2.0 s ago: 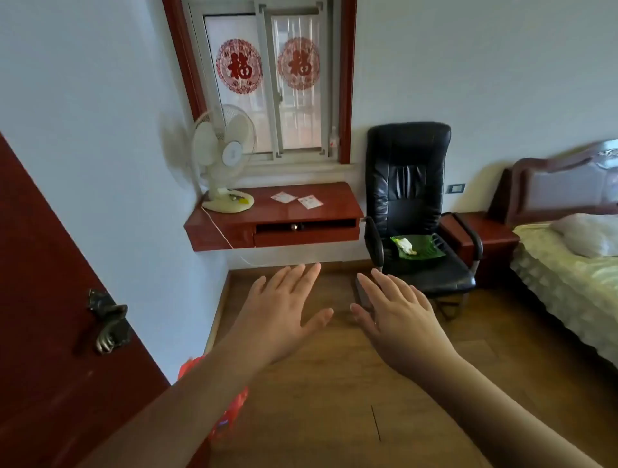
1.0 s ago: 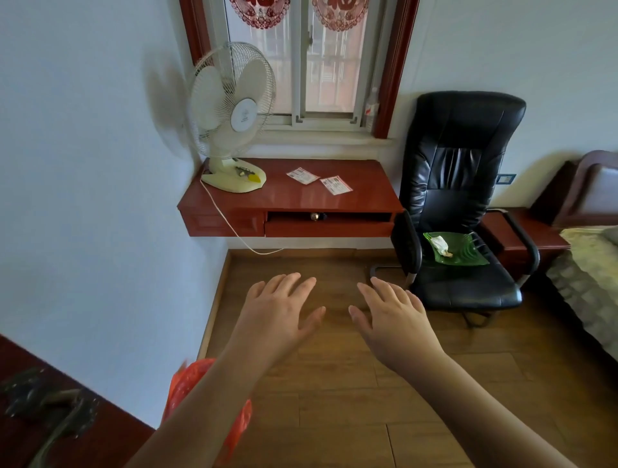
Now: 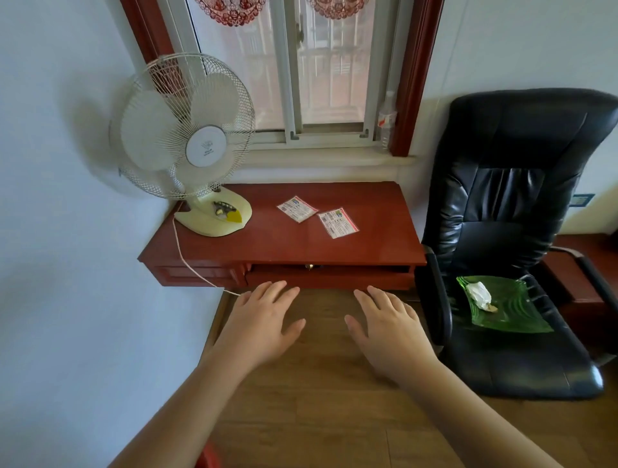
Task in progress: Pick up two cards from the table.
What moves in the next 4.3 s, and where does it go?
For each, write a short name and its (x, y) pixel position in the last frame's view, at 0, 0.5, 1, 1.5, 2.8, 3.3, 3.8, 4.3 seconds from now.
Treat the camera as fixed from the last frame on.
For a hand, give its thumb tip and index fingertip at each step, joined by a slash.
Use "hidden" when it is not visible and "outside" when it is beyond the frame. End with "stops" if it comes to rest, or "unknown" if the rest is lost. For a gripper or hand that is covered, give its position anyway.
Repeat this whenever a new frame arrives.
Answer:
white printed card packet with red stripe: (297, 209) (297, 209) (297, 209) (297, 209) (293, 215) (293, 215) (294, 207) (310, 197)
left hand: (303, 315)/(296, 280) (287, 242)/(284, 221) (293, 217)/(291, 204) (301, 207)/(297, 209) (293, 216)/(271, 216) (292, 218)/(280, 215) (295, 209)/(296, 204) (307, 187)/(314, 189)
right hand: (346, 312)/(357, 284) (317, 241)/(330, 223) (318, 217)/(329, 207) (333, 213)/(336, 206) (333, 222)/(357, 218) (334, 222)/(351, 219) (334, 210)/(334, 213) (348, 213)/(346, 217)

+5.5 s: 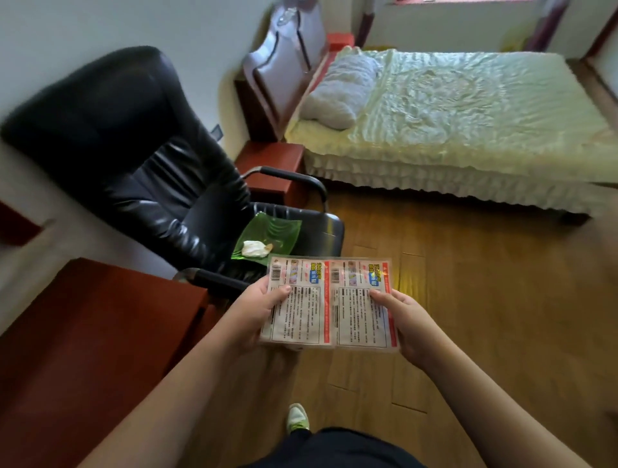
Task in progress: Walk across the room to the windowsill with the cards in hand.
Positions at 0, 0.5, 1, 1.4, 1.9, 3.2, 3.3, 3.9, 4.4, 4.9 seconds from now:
white printed card packet with red stripe: (299, 301) (372, 235) (444, 194) (553, 171) outside outside outside outside outside outside
white printed card packet with red stripe: (365, 303) (430, 251) (498, 220) outside outside outside outside outside outside outside
left hand: (288, 287)/(295, 282) (369, 221)/(373, 221) (443, 183)/(447, 183) (552, 162)/(553, 163) (617, 147)/(616, 149) outside outside outside outside outside
right hand: (369, 293)/(360, 294) (437, 242)/(426, 245) (510, 214)/(498, 214) outside/(617, 193) outside outside outside outside outside outside

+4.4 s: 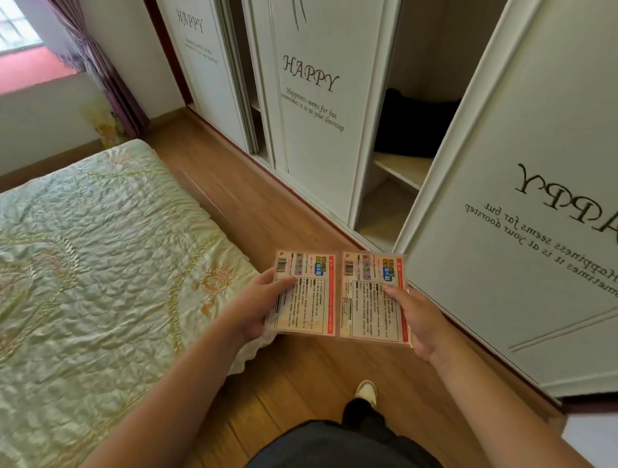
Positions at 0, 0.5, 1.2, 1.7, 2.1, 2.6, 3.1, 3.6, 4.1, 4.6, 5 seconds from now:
white printed card packet with red stripe: (304, 293) (330, 220) (268, 163) (250, 135) (249, 102) (233, 91) (188, 77) (169, 65) (158, 47) (127, 44) (112, 40)
white printed card packet with red stripe: (374, 297) (387, 220) (313, 157) (289, 127) (282, 99) (263, 89) (219, 71) (197, 60) (184, 44) (152, 39) (137, 34)
left hand: (295, 279)/(299, 273) (320, 209)/(325, 205) (258, 154)/(261, 152) (241, 128)/(243, 128) (241, 95)/(242, 96) (225, 86)/(227, 87) (180, 70)/(182, 73) (161, 60)/(163, 61) (151, 42)/(152, 44) (120, 40)/(121, 41) (105, 35)/(107, 37)
right hand: (385, 285)/(371, 289) (394, 208)/(385, 211) (316, 148)/(310, 152) (293, 118)/(286, 122) (285, 90)/(279, 95) (266, 81)/(260, 85) (220, 64)/(216, 69) (198, 53)/(195, 56) (185, 38)/(182, 42) (152, 32)/(150, 37) (136, 28)/(135, 32)

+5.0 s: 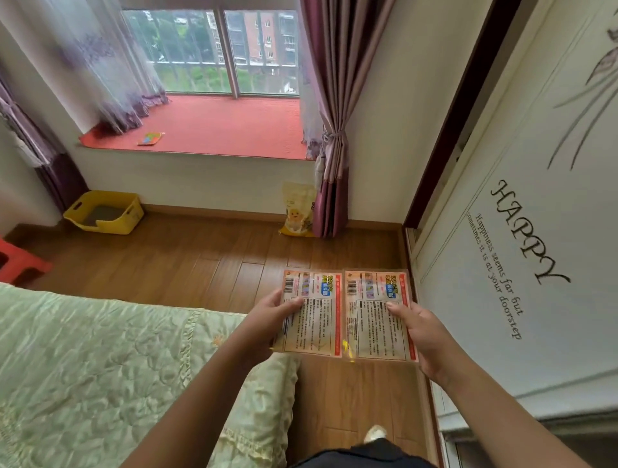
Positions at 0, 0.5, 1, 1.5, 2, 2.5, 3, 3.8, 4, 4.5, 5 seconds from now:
white printed card packet with red stripe: (311, 314) (340, 234) (327, 197) (282, 156) (253, 145) (226, 122) (185, 123) (126, 111) (116, 103) (89, 105) (66, 101)
white printed card packet with red stripe: (379, 316) (390, 233) (368, 195) (319, 151) (286, 138) (254, 115) (212, 112) (153, 101) (144, 96) (116, 96) (99, 96)
left hand: (304, 301)/(308, 295) (337, 225)/(338, 223) (324, 186)/(322, 191) (278, 148)/(278, 151) (248, 138)/(249, 140) (220, 119)/(222, 119) (179, 120)/(180, 121) (119, 107)/(121, 109) (109, 99)/(111, 101) (82, 102)/(83, 102) (60, 98)/(63, 97)
right hand: (388, 302)/(378, 303) (396, 222)/(388, 225) (373, 187)/(367, 189) (322, 143)/(316, 146) (287, 130)/(283, 135) (255, 110)/(251, 112) (211, 106)/(209, 108) (152, 96)/(150, 98) (142, 90)/(141, 94) (115, 90)/(113, 93) (99, 91)/(98, 93)

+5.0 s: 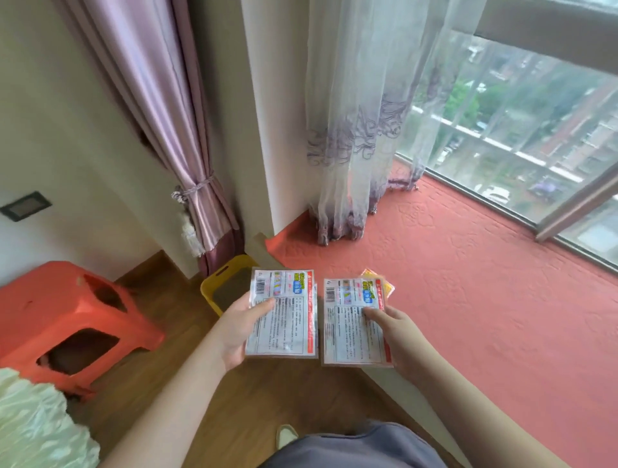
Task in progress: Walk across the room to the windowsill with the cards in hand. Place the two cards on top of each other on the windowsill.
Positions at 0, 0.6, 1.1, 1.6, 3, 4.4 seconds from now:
white printed card packet with red stripe: (283, 314) (346, 262) (361, 248) (363, 270) hidden hidden
white printed card packet with red stripe: (356, 321) (410, 281) (427, 278) (404, 277) (370, 293) (371, 290)
left hand: (274, 301)/(281, 291) (344, 248)/(349, 247) (354, 231)/(364, 238) (363, 255)/(369, 259) (360, 274)/(361, 279) (362, 271)/(358, 271)
right hand: (363, 307)/(356, 308) (421, 275)/(414, 273) (435, 275)/(430, 271) (411, 277)/(410, 274) (385, 301)/(382, 303) (383, 299)/(391, 300)

